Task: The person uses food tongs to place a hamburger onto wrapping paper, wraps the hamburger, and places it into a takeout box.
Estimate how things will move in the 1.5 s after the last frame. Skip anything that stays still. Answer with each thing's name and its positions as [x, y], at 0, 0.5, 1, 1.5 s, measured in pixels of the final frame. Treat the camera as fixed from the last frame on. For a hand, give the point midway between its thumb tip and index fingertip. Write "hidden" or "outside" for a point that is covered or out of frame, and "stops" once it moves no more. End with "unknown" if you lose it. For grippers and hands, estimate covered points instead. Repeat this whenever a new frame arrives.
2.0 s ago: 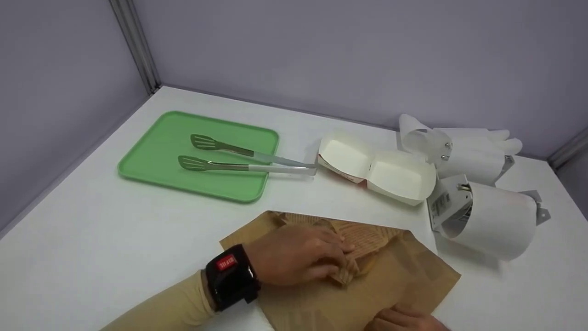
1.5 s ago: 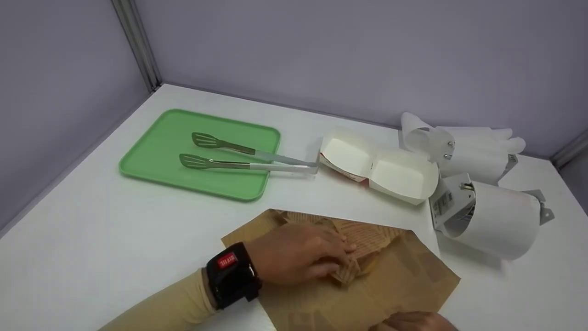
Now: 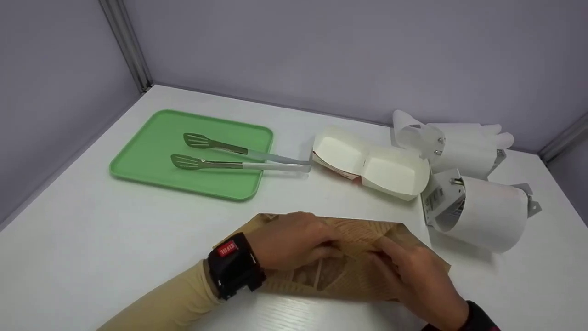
left hand: [340, 254] [338, 235] [339, 222] unknown
right hand: [371, 254] [366, 235] [364, 248] unknown

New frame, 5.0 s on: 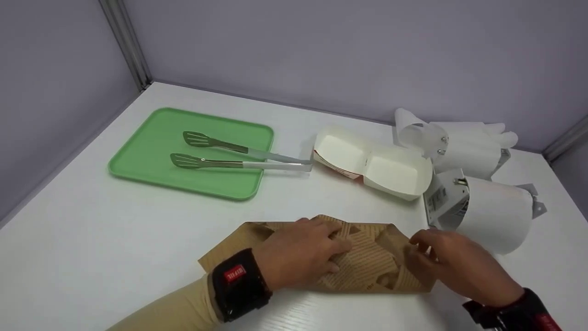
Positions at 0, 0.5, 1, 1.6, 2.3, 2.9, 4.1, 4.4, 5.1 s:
hamburger in brown printed wrapping paper: [336, 256] [336, 256] [335, 256] [335, 256] [337, 256] [336, 258] [329, 260] [328, 260] [322, 261]
right hand: [407, 251] [409, 251] [418, 263] [425, 252] [422, 230] [401, 214] [362, 230] [350, 234] [338, 240]

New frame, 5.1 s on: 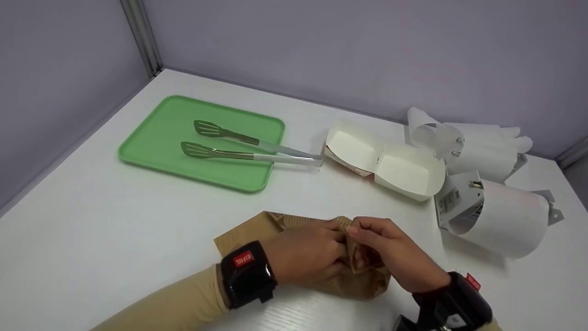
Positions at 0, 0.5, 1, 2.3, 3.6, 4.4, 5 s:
hamburger in brown printed wrapping paper: [333, 257] [331, 259] [327, 258] [323, 254] [320, 254] [314, 249] [316, 242]
left hand: [349, 262] [346, 242] [332, 243] [332, 246] [317, 235] [291, 216] [259, 211]
right hand: [350, 238] [350, 237] [353, 244] [343, 263] [336, 252] [330, 256] [340, 250]

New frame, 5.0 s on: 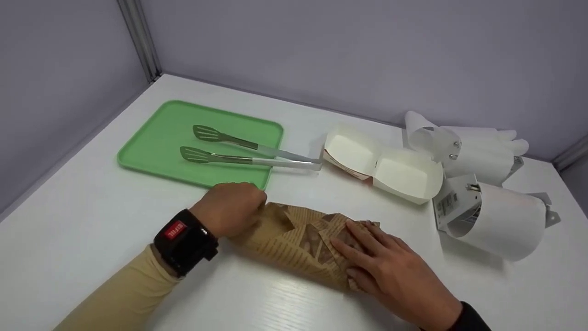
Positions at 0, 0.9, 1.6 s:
hamburger in brown printed wrapping paper: [315, 246] [331, 238] hidden
right hand: [339, 254] [362, 248] unknown

